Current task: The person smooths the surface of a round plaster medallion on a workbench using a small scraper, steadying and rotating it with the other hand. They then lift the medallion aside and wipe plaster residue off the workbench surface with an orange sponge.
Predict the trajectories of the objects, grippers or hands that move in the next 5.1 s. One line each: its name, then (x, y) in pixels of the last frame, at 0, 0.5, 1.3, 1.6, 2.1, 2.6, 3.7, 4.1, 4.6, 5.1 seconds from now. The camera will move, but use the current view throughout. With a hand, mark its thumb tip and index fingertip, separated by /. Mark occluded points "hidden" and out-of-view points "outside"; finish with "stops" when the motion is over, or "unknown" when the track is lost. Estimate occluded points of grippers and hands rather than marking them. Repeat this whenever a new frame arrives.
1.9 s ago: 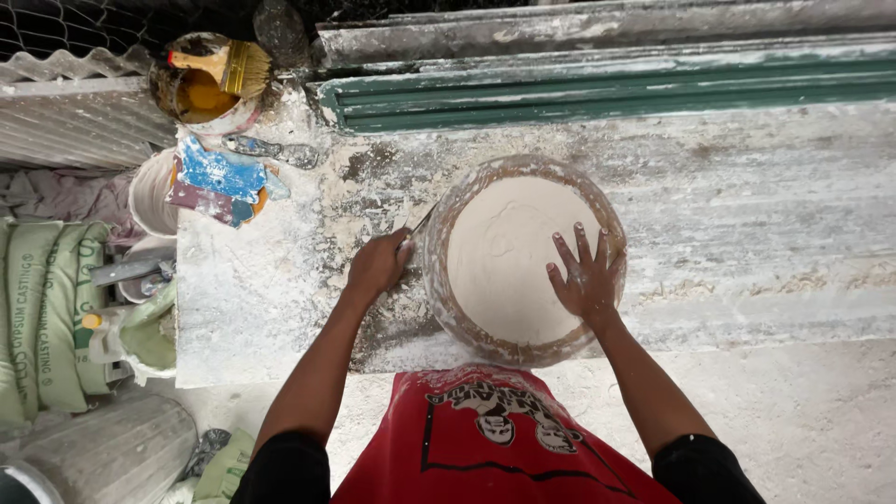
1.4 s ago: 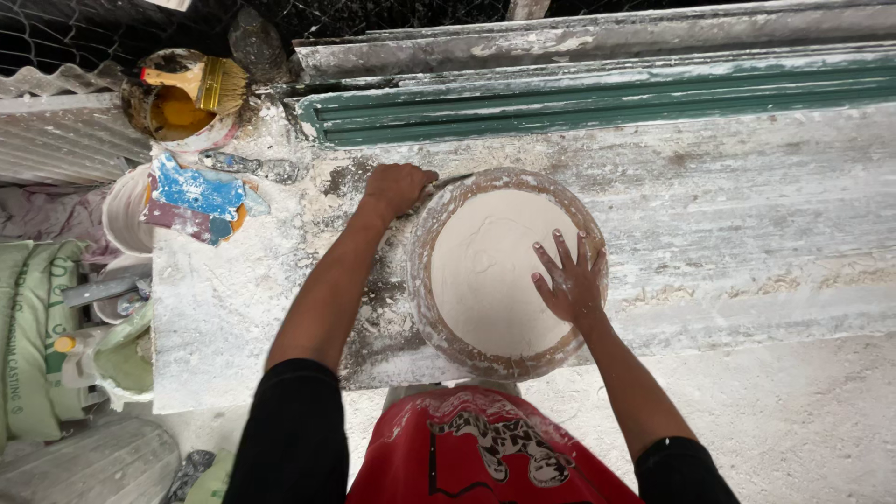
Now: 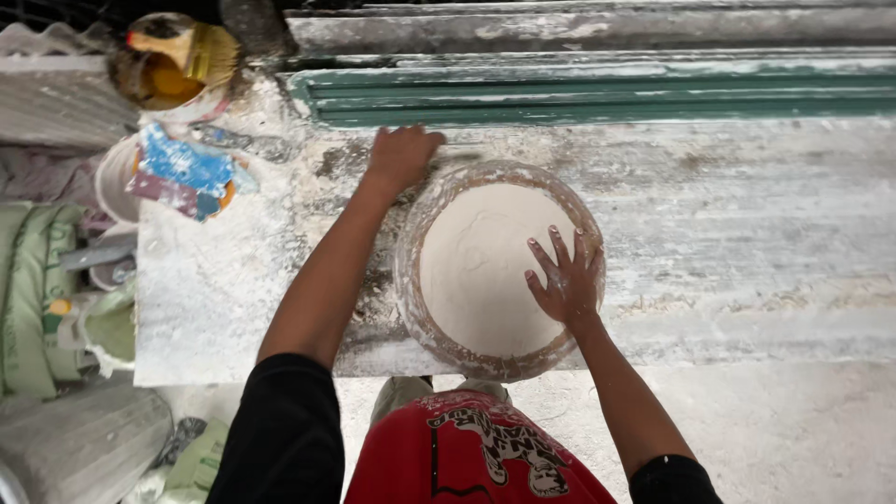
round casting mold: (500, 270) (501, 264) (533, 161) (534, 181) (516, 323) (505, 304) (503, 288) (505, 286) (503, 279) (503, 278)
round white plaster medallion: (498, 269) (502, 263) (527, 175) (531, 190) hidden hidden hidden hidden hidden hidden
purple-handled putty knife: (448, 151) (291, 210) stops
left hand: (414, 161)/(432, 146) (346, 186)/(350, 190) (410, 190)/(384, 193) (400, 199)/(387, 196) (412, 343)/(400, 306) (412, 341)/(421, 348) (417, 336)/(423, 336) (414, 338)/(421, 332) (416, 338)/(423, 334) (415, 342)/(424, 339)
right hand: (529, 273)/(531, 243) (569, 237)/(571, 237) (653, 172)/(664, 173) (658, 182)/(668, 171) (616, 364)/(600, 346) (589, 359)/(574, 350) (574, 358)/(561, 378) stops

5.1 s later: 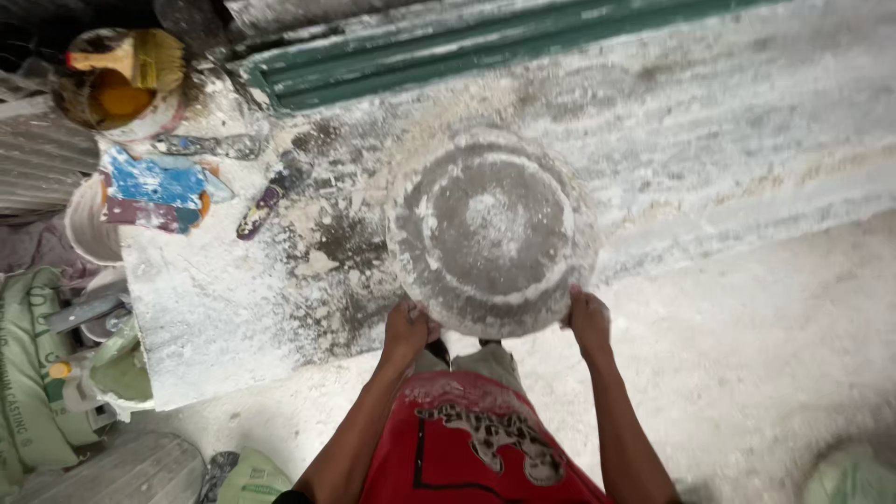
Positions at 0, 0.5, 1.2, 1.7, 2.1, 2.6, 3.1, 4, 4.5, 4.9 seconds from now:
round casting mold: (491, 231) (497, 235) (500, 230) (492, 227) (490, 221) (515, 219) (514, 210) (526, 204) (552, 146) (546, 124)
left hand: (421, 312)/(429, 308) (431, 314)/(436, 311) (438, 312)/(441, 310) (442, 302)/(441, 310) (446, 299)/(453, 311) (472, 303)/(474, 306) (493, 303)/(496, 313) (517, 293)/(519, 299) (510, 189)/(531, 202) (608, 153)/(604, 156)
right hand: (573, 286)/(567, 311) (579, 287)/(572, 316) (587, 277)/(577, 305) (573, 284)/(562, 304) (576, 279)/(563, 298) (604, 267)/(597, 290) (603, 243)/(600, 270) (623, 221)/(610, 240) (687, 113)/(653, 135) (686, 171)/(658, 183)

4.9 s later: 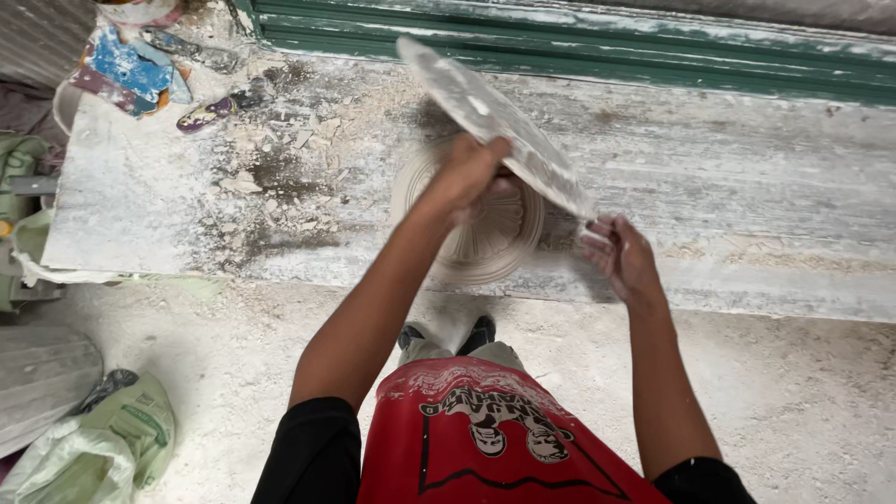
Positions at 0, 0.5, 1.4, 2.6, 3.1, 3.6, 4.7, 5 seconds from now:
round casting mold: (497, 129) (675, 241) (746, 480) hidden hidden hidden hidden hidden
round white plaster medallion: (473, 217) (473, 217) (473, 217) (473, 217) (473, 217) (473, 217) (473, 217) (460, 205)
left hand: (523, 155)/(529, 165) (606, 336)/(605, 315) outside (619, 292)/(609, 287) (618, 275)/(608, 272) (619, 301)/(610, 299) (413, 249)/(397, 240) (415, 213)/(383, 199)
right hand: (625, 221)/(599, 226) (755, 334)/(710, 292) outside (642, 391)/(629, 395) unknown

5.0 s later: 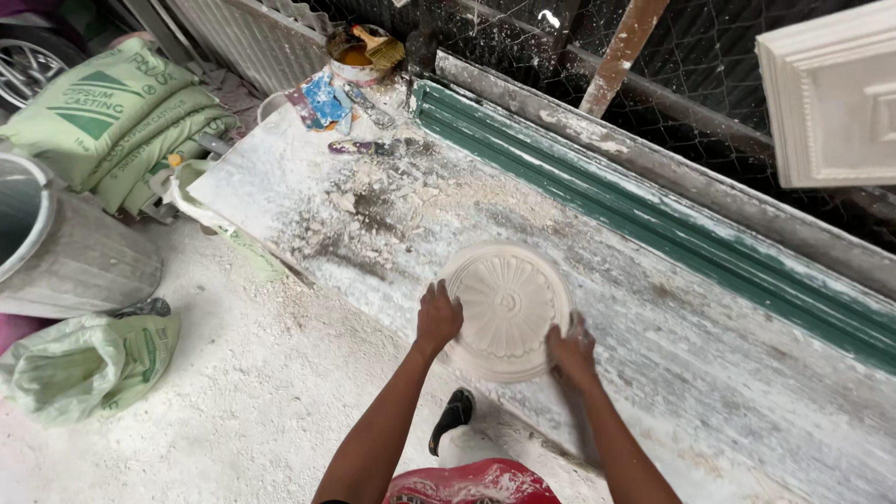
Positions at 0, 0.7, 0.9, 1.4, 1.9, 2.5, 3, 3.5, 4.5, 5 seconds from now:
round white plaster medallion: (505, 309) (505, 318) (497, 282) (436, 242) (433, 255) (383, 236) (375, 217) (366, 61) outside outside
left hand: (463, 295)/(444, 272) (449, 305)/(430, 282) (439, 279)/(418, 249) (413, 252)/(409, 234) (367, 214)/(361, 215) (382, 261)/(366, 254) (394, 297)/(394, 290) (361, 113)/(354, 98) outside outside
right hand: (550, 317)/(573, 305) (555, 307)/(565, 300) (513, 281)/(520, 270) (446, 252)/(457, 237) (537, 281)/(519, 266) (402, 184)/(401, 221) (384, 158)/(385, 181) (396, 22)/(395, 42) outside unknown

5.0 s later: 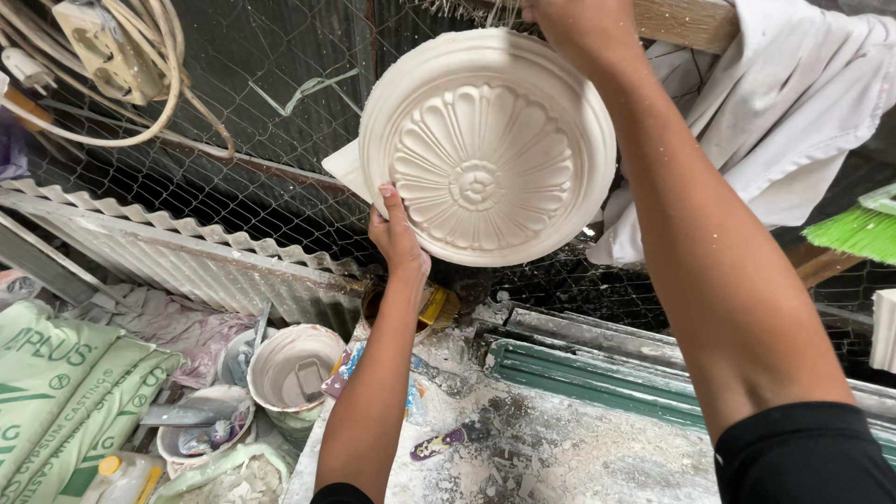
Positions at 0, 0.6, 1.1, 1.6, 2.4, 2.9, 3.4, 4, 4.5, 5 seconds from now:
round white plaster medallion: (486, 151) (469, 161) (452, 153) (439, 174) stops
purple-handled putty knife: (452, 438) (452, 438) (452, 438) (452, 438) (449, 446) outside outside (480, 497) (390, 398) (389, 376)
left hand: (381, 181)/(398, 181) (377, 186)/(393, 182) (373, 181)/(382, 184) (506, 380)/(497, 360) (439, 472)/(431, 453) outside outside outside/(465, 495) (396, 400)/(388, 405) (338, 376)/(342, 378)

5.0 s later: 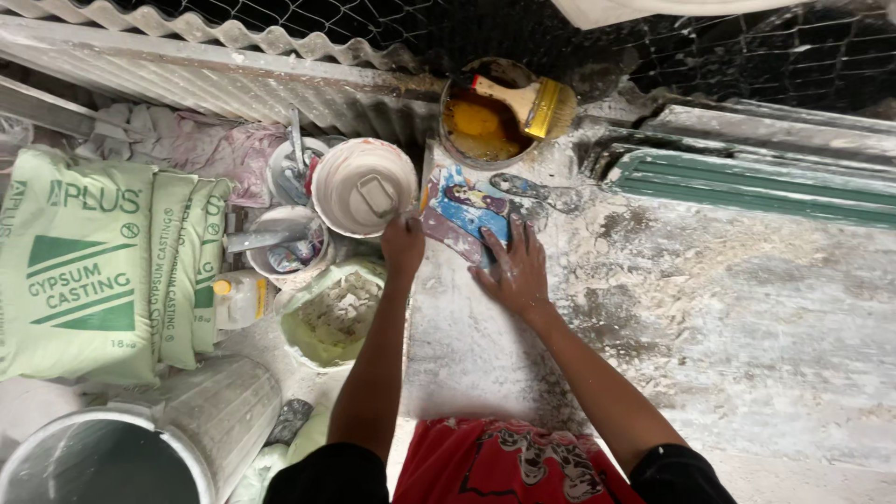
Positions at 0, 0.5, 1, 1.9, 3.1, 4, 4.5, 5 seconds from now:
flat orange scraper: (424, 200) (441, 238) (424, 273) (497, 269) (531, 236) (581, 245) (700, 286) (674, 300)
left hand: (419, 195)/(421, 195) (425, 216)/(425, 226) (398, 261)/(388, 256) (521, 261)/(518, 232) (542, 220)/(545, 194) (585, 228)/(581, 205) (693, 257)/(688, 224) (672, 281)/(663, 257)
right hand: (474, 268)/(487, 227) (480, 265)/(489, 229) (474, 263)/(483, 223) (698, 358)/(709, 347) (687, 365)/(709, 354) (688, 366)/(709, 357) (685, 374)/(708, 363) (682, 372)/(703, 366)

